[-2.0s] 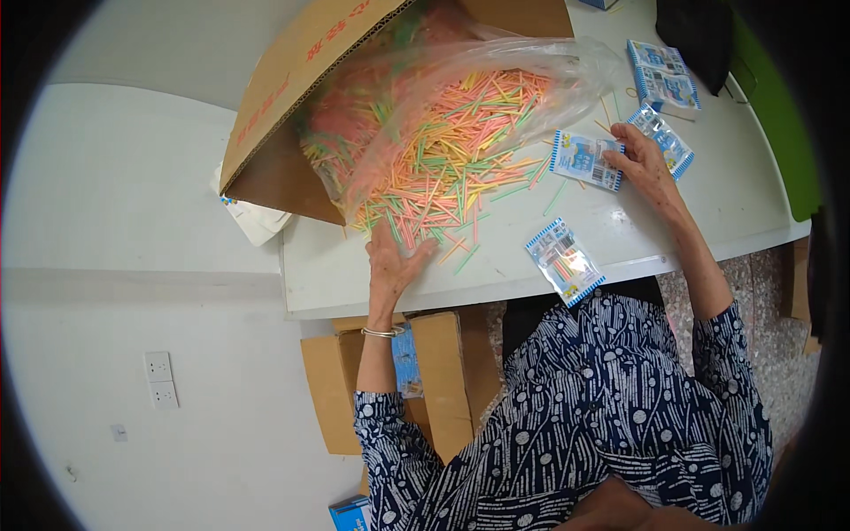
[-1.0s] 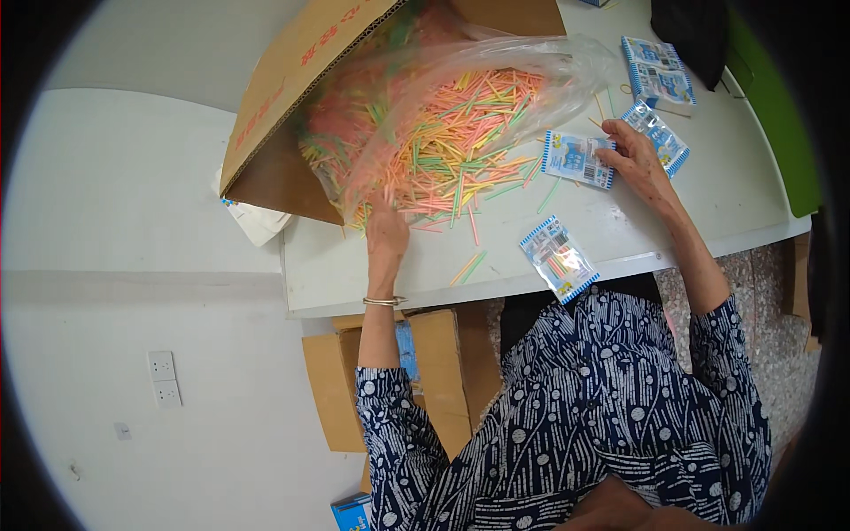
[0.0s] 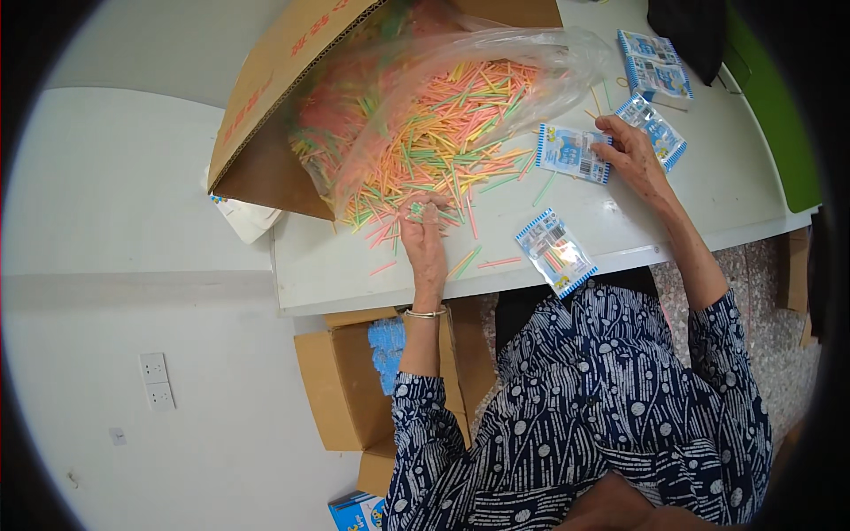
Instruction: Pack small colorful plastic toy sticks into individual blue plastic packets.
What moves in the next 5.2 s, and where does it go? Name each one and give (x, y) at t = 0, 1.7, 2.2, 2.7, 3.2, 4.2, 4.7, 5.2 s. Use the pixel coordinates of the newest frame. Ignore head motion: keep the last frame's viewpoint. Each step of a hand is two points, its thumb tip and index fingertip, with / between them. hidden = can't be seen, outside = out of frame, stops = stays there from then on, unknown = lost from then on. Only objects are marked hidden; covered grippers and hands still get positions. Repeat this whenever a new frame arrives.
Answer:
blue plastic packet: (556, 252) (535, 240) (472, 252) (495, 243) stops
blue plastic packet: (574, 154) (574, 154) (574, 154) (564, 165) (564, 174) (561, 163) (557, 154) (558, 171)
bunch of colorful plastic sticks: (421, 212) (451, 249) (421, 212) (437, 205) (497, 170) (463, 170) (471, 160) (459, 149)
left hand: (432, 204)/(430, 195) (454, 236)/(466, 243) (417, 189)/(432, 192) (427, 175)/(436, 178) (518, 168)/(516, 166) (467, 144)/(481, 148) (476, 135)/(492, 138) (442, 128)/(466, 130)
right hand: (599, 146)/(599, 125) (550, 289)/(542, 251) (504, 273)/(486, 257) (573, 173)/(573, 145) (554, 187)/(552, 177) (546, 180)/(533, 172) (543, 161)/(539, 164) (543, 174)/(541, 181)

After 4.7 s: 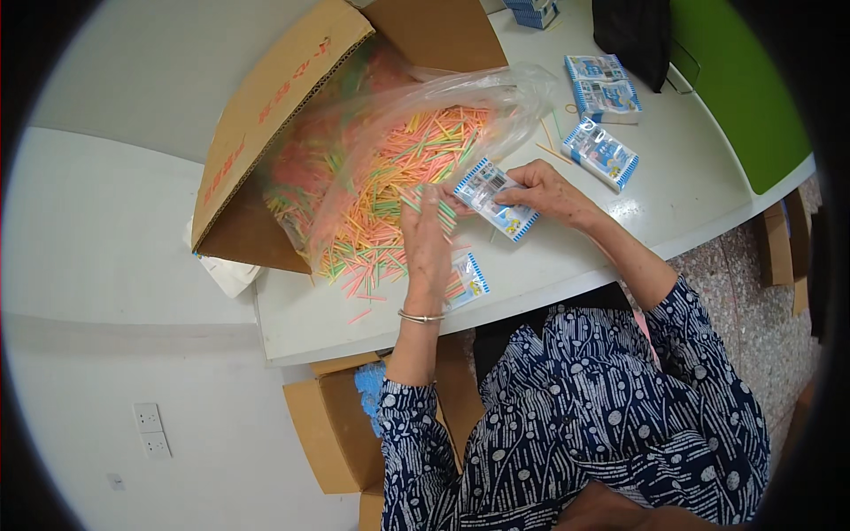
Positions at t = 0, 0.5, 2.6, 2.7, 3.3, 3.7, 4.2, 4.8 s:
blue plastic packet: (497, 199) (499, 216) (509, 238) stops
bunch of colorful plastic sticks: (429, 208) (418, 199) (456, 208) (456, 208) (449, 214) (435, 218) (435, 217) (443, 226)
left hand: (431, 184)/(447, 185) (400, 180)/(423, 179) (447, 186)/(468, 188) (448, 187)/(467, 189) (447, 197)/(458, 196) (424, 198)/(437, 194) (417, 195)/(435, 191) (434, 208)/(447, 204)
right hand: (497, 201)/(495, 204) (498, 213)/(499, 219) (508, 235)/(502, 243) (508, 234)/(502, 242) (505, 233)/(499, 241) (504, 235)/(499, 244) stops

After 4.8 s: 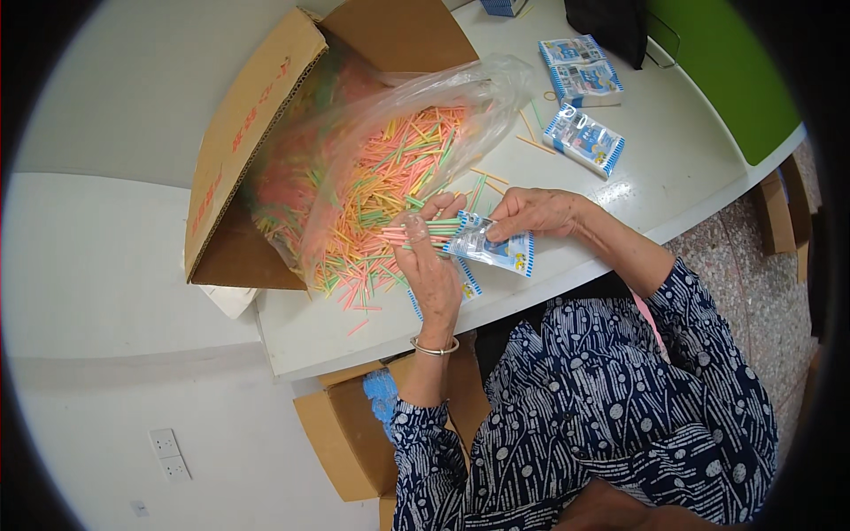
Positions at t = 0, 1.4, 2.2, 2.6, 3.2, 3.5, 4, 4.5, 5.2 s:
blue plastic packet: (491, 243) (450, 192) (466, 192) (468, 221) (467, 281) (429, 291) stops
blue plastic packet: (584, 141) (584, 141) (584, 141) (584, 141) (584, 141) (584, 141) (578, 136) (596, 111) (577, 133)
bunch of colorful plastic sticks: (426, 232) (451, 201) (465, 200) (468, 226) (471, 277) (433, 288) hidden hidden hidden
left hand: (415, 216)/(429, 209) (435, 174)/(426, 147) (454, 184)/(449, 151) (458, 207)/(447, 173) (459, 270)/(449, 246) (427, 295)/(398, 276) (511, 228)/(496, 189) (536, 133)/(546, 116) (479, 215)/(479, 206)
right hand: (490, 239)/(488, 250) (446, 185)/(435, 191) (465, 213)/(457, 212) (471, 237)/(471, 237) (474, 284)/(483, 281) (556, 136)/(567, 116) (585, 126)/(591, 120) (604, 103)/(608, 108) (585, 117)/(586, 128)

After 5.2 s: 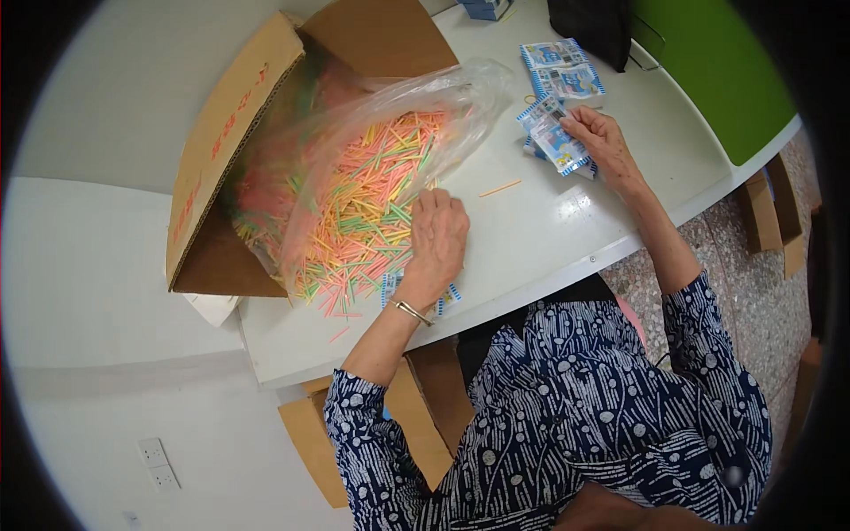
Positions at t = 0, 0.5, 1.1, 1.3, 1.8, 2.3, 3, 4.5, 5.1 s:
blue plastic packet: (555, 137) (549, 139) (547, 139) (549, 140) (549, 139) (549, 139) (536, 150) (512, 205) (438, 165)
bunch of colorful plastic sticks: hidden hidden hidden hidden hidden hidden hidden (382, 222) (414, 202)
left hand: (457, 220)/(457, 211) (455, 211)/(456, 205) (475, 254)/(471, 237) (428, 233)/(424, 217) (392, 254)/(381, 214) (369, 256)/(376, 223) (371, 239)/(369, 222) (392, 236)/(387, 217) (428, 179)/(421, 160)
right hand: (564, 120)/(566, 131) (565, 122)/(566, 130) (564, 121)/(564, 129) (565, 122)/(563, 128) (565, 123)/(566, 131) (564, 123)/(565, 130) (549, 134)/(552, 139) (517, 188)/(523, 183) (455, 155)/(436, 157)

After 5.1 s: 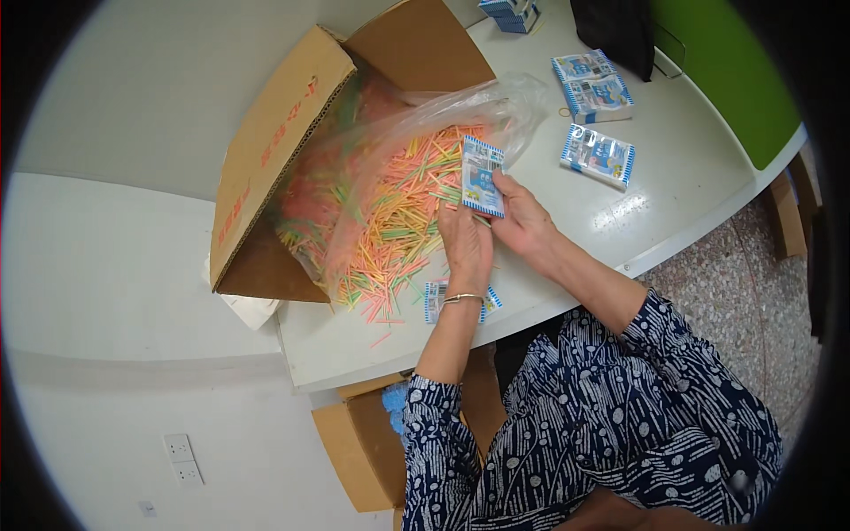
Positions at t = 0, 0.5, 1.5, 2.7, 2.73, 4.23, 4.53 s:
blue plastic packet: (483, 177) (476, 172) (495, 215) (486, 214) (485, 213) (449, 312) (449, 312)
bunch of colorful plastic sticks: (458, 212) (449, 202) (426, 187) (485, 222) (485, 223) hidden hidden
left hand: (472, 191)/(464, 172) (442, 187)/(452, 180) (414, 167)/(431, 159) (472, 195)/(464, 169) (473, 195)/(464, 168) (493, 286)/(459, 249) (509, 258)/(464, 221)
right hand: (496, 167)/(477, 169) (483, 166)/(479, 167) (499, 212)/(494, 216) (493, 206)/(481, 207) (493, 209)/(481, 209) (596, 154)/(602, 134) (599, 145)/(605, 132)

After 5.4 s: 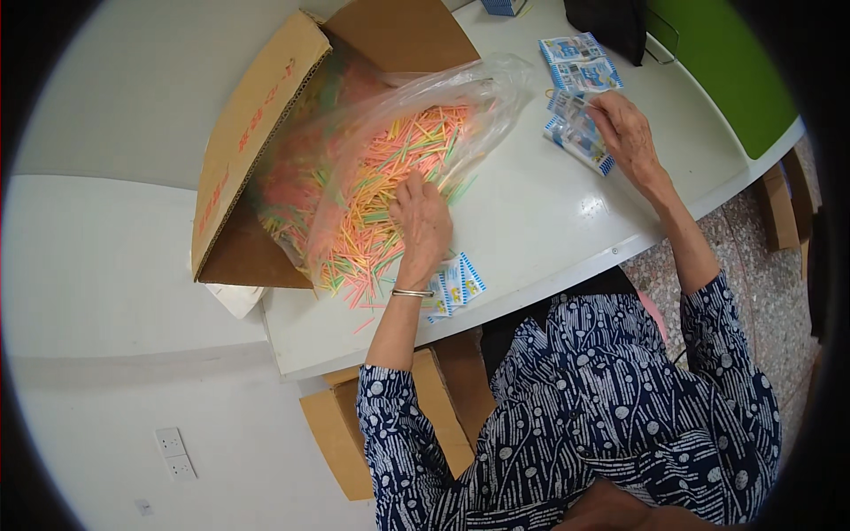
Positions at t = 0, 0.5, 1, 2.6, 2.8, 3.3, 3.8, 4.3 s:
blue plastic packet: (582, 119) (480, 145) (443, 153) (463, 191) (464, 195) (460, 196) (461, 193) (470, 205)
bunch of colorful plastic sticks: (425, 186) (389, 177) (420, 179) (390, 181) (383, 180) stops
left hand: (437, 203)/(430, 191) (396, 175)/(407, 180) (422, 162)/(432, 153) (376, 164)/(394, 158) (367, 162)/(385, 158) (365, 163)/(381, 159) (367, 165)/(383, 158) (369, 164)/(388, 157)
right hand: (590, 113)/(589, 101) (492, 137)/(483, 144) (455, 146)/(448, 144) (467, 182)/(479, 187) (468, 183)/(481, 195) (471, 187)/(471, 187) (466, 190)/(463, 192) (467, 197)/(471, 210)

